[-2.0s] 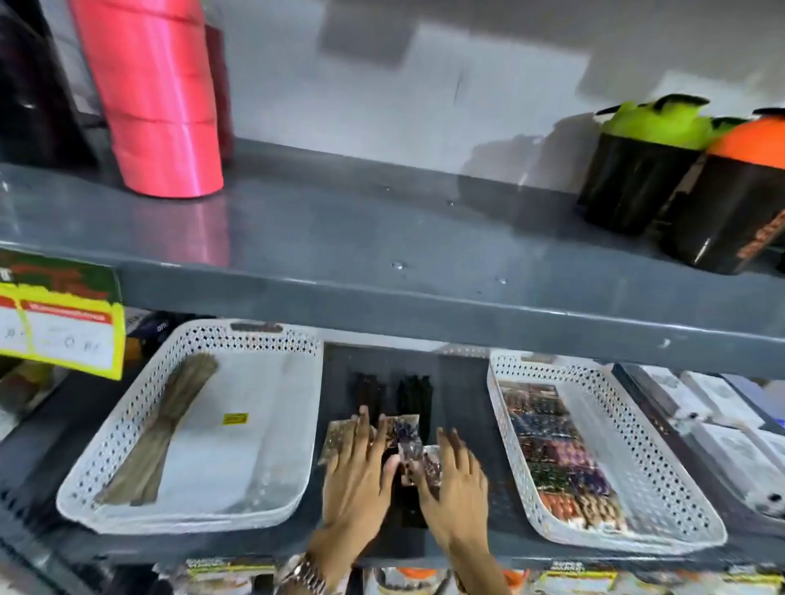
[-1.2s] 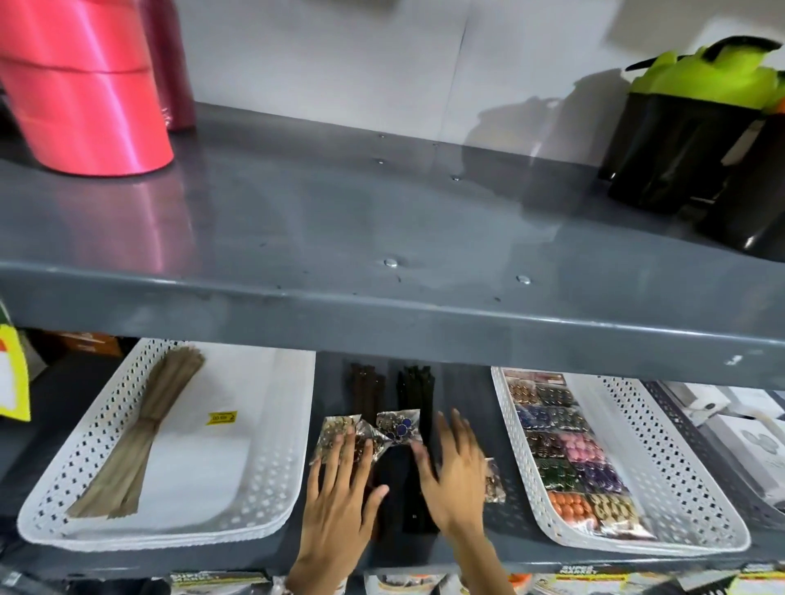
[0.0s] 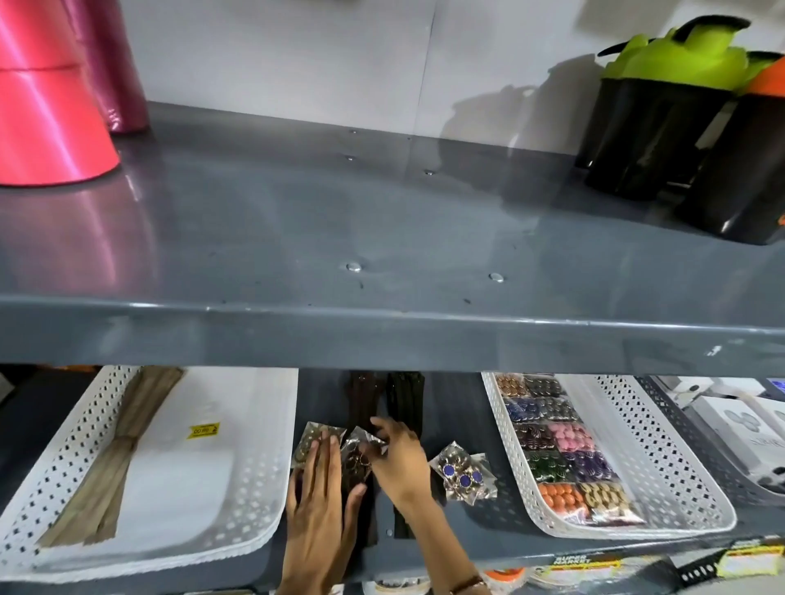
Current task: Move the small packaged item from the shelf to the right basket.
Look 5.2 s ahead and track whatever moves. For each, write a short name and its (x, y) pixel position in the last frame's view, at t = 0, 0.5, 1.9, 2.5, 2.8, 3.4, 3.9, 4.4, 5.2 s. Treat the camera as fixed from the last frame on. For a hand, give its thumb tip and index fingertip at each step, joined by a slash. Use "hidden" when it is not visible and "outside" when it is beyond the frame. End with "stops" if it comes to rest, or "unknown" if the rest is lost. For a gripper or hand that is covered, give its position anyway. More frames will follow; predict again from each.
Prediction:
packet of gold buttons: (315, 442) (323, 445) (461, 439) (463, 441) (457, 442) (473, 434) (568, 497) stops
packet of silver buttons: (359, 453) (458, 460) (444, 461) (444, 461) (444, 461) (444, 461) (444, 461) (443, 459) (619, 506)
left hand: (352, 472)/(330, 438) (364, 483)/(342, 435) (414, 482)/(402, 470) (409, 447)/(393, 433) (401, 440)/(384, 425) (415, 482)/(385, 451) (414, 480)/(383, 457) (411, 481)/(393, 457) (414, 479)/(391, 456)
right hand: (361, 437)/(370, 414) (471, 470)/(471, 458) (458, 454)/(457, 435) (451, 465)/(454, 441) (449, 453)/(452, 438) (454, 426)/(474, 416) (556, 493)/(572, 480) (440, 446)/(448, 420) (620, 502)/(612, 487)

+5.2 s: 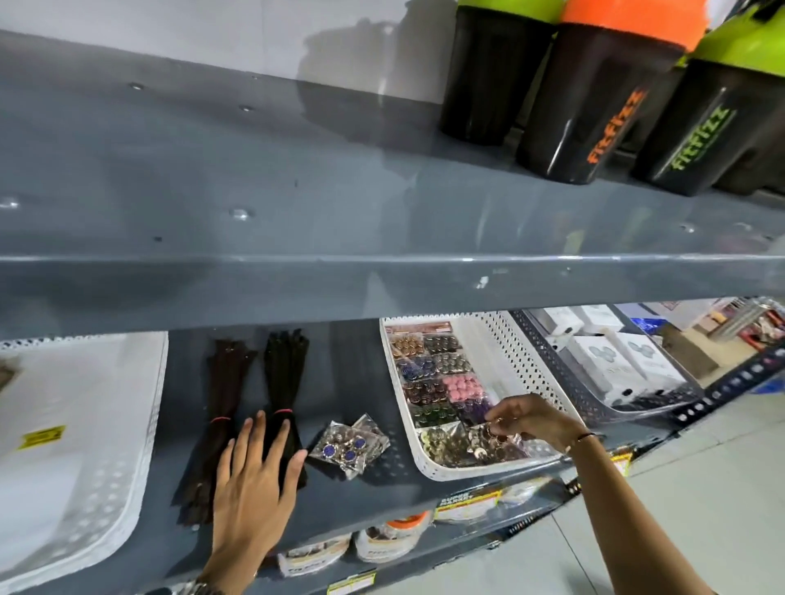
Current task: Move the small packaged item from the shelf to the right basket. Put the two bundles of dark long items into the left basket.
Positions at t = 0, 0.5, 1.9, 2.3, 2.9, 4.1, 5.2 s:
packet of blue buttons: (340, 449) (335, 449) (440, 413) (434, 416) (434, 416) (434, 416) hidden
packet of copper-pink buttons: (370, 439) (370, 439) (370, 439) (347, 460) (462, 374) (475, 408) hidden
bundle of dark brown zippers: (220, 426) (220, 426) (220, 426) (220, 426) (220, 426) (204, 431) outside
bundle of black zippers: (285, 412) (285, 412) (285, 412) (285, 412) (285, 412) (278, 418) (48, 457)
left hand: (297, 451)/(279, 431) (290, 449)/(279, 438) (287, 448)/(280, 438) (288, 449)/(282, 441) (287, 448)/(280, 435) (236, 422)/(218, 420) outside
right hand: (499, 440)/(491, 428) (317, 463)/(328, 414) (440, 427)/(420, 419) (366, 452)/(333, 421) (463, 398)/(459, 364) (259, 411)/(291, 402) (61, 434)/(127, 403)

